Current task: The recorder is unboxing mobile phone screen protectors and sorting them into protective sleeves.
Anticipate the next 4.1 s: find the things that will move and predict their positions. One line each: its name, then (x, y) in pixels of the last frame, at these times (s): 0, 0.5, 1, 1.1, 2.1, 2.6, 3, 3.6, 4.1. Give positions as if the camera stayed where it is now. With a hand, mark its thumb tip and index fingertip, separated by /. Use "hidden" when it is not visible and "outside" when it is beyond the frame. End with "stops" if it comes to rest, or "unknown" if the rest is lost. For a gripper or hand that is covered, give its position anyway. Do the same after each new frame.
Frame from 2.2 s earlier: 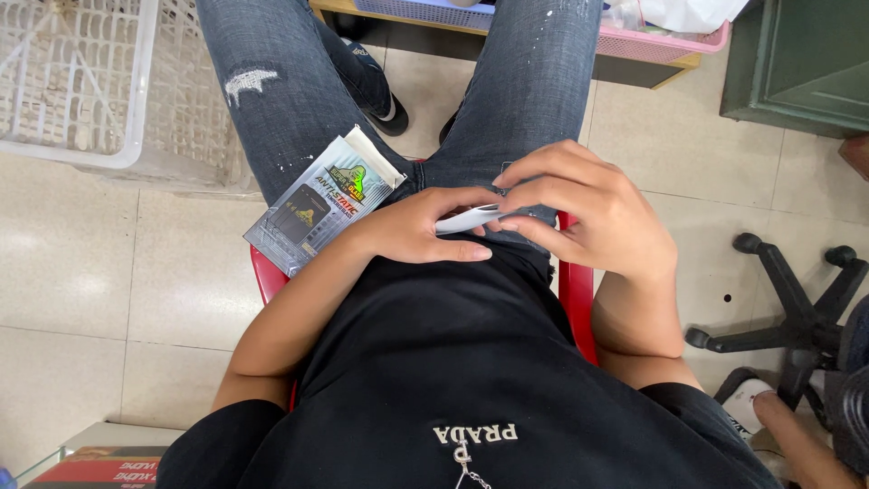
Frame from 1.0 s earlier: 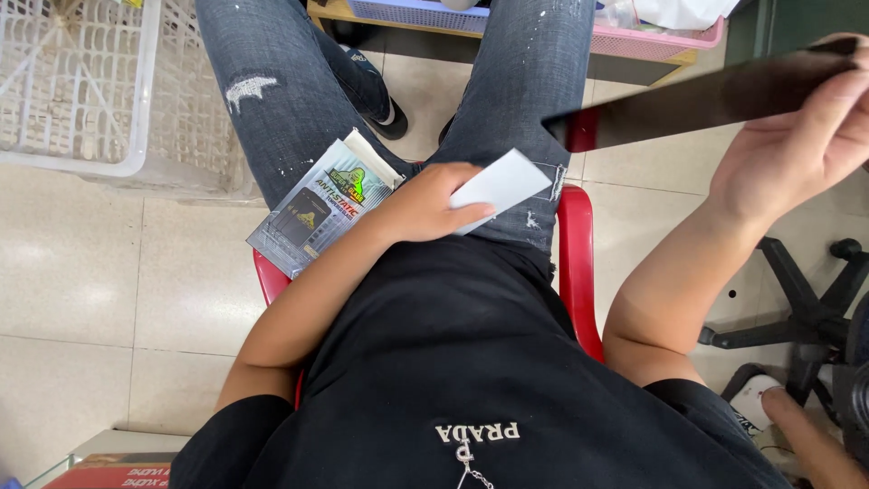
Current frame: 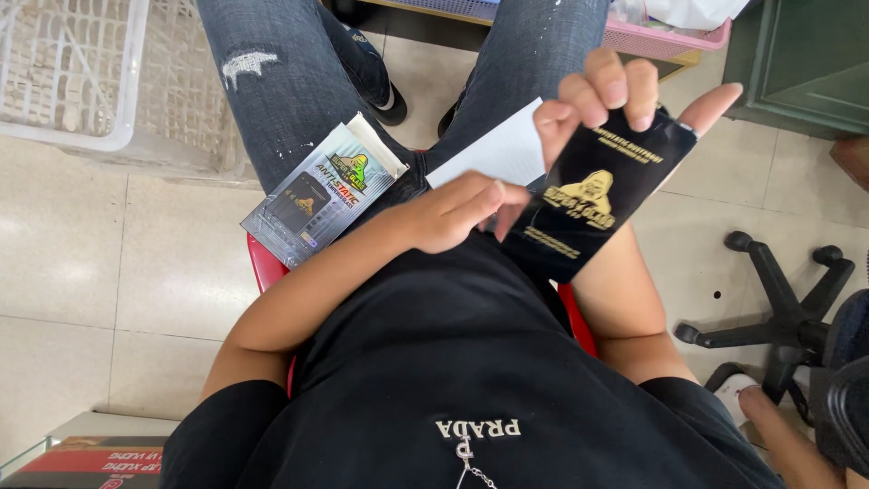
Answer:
black glass screen protector with gold print: (595, 194) (498, 255) (476, 220) (422, 160) (437, 164) (458, 183) (485, 174) (674, 79) (736, 76)
white protective sleeve: (489, 155) (489, 155) (489, 155) (489, 155) (489, 155) (489, 155) (489, 155) (512, 181) (499, 152)
left hand: (502, 194)/(526, 220) (442, 172)/(540, 194) (420, 176)/(542, 216) (357, 126)/(484, 143) (381, 125)/(447, 120) (417, 136)/(493, 149) (444, 124)/(521, 138) (522, 163)/(519, 105) (481, 155)/(489, 98)
right hand: (745, 87)/(641, 132) (579, 118)/(518, 146) (625, 110)/(532, 127) (547, 172)/(481, 127) (464, 269)/(409, 188) (502, 168)/(454, 107) (513, 123)/(507, 65) (760, 45)/(777, 19) outside/(862, 86)

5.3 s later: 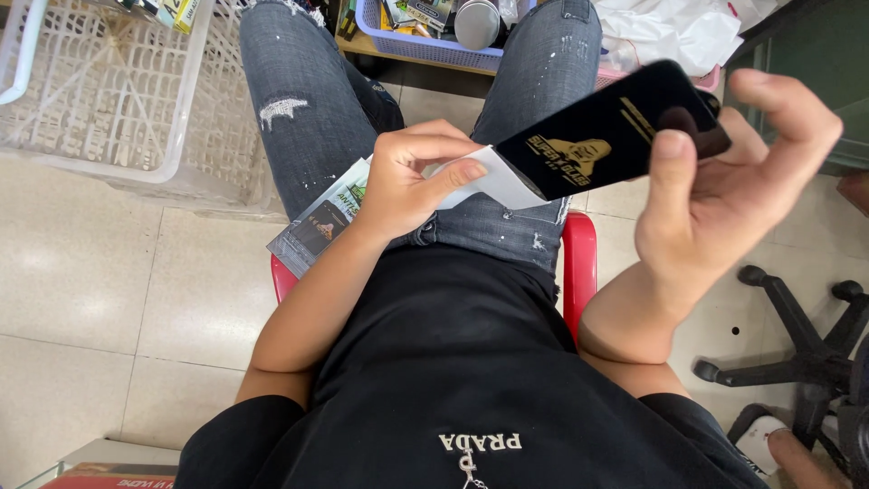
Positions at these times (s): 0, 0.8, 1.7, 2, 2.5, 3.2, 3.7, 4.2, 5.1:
black glass screen protector with gold print: (597, 147) (530, 143) (470, 119) (460, 125) hidden hidden hidden hidden hidden
white protective sleeve: (486, 181) (433, 199) (449, 165) (448, 166) (442, 162) (470, 122) (444, 138) (488, 172) hidden
silver anti-static screen protector box: (323, 221) (323, 221) (323, 221) (323, 221) (323, 221) (323, 221) (371, 198) (375, 201) (398, 203)
left hand: (479, 173)/(485, 155) (462, 199)/(477, 143) (454, 151)/(437, 94) (435, 144)/(432, 104) (424, 136)/(421, 91) (410, 218)/(389, 154) (406, 236)/(381, 165) (408, 234)/(384, 160) (436, 244)/(413, 168)
right hand: (673, 126)/(733, 97) (628, 92)/(652, 88) (509, 160)/(533, 90) (509, 149)/(548, 91) (498, 146)/(528, 97) (508, 122)/(526, 117) (482, 144)/(501, 117) (536, 171)/(563, 141) (450, 250)/(453, 165)

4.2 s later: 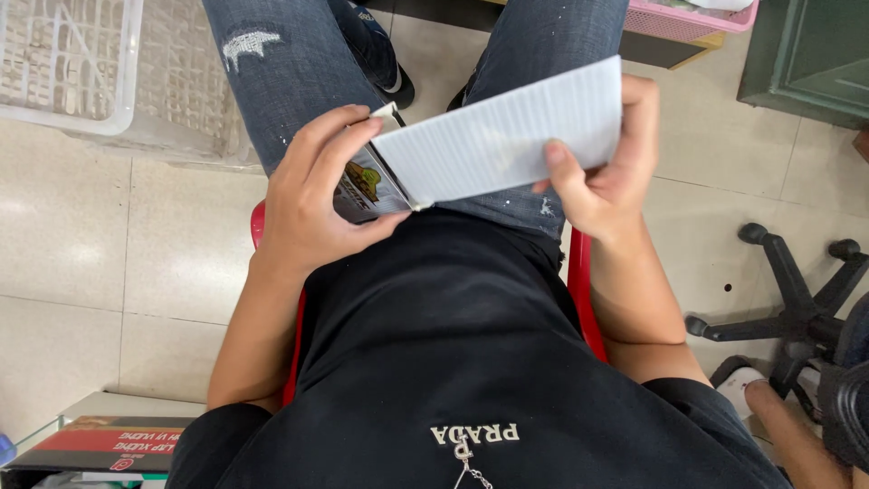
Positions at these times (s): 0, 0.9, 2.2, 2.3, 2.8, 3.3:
silver anti-static screen protector box: (364, 183) (392, 192) (379, 195) stops
left hand: (404, 206)/(375, 120) (436, 219)/(410, 132) (440, 226)/(426, 158) (440, 226)/(426, 159) (440, 223)/(429, 158) (435, 223)/(424, 138)
right hand: (556, 136)/(592, 100) (452, 230)/(460, 132) (452, 184)/(456, 138) (446, 188)/(450, 141) (434, 207)/(440, 144) (467, 180)/(442, 122)

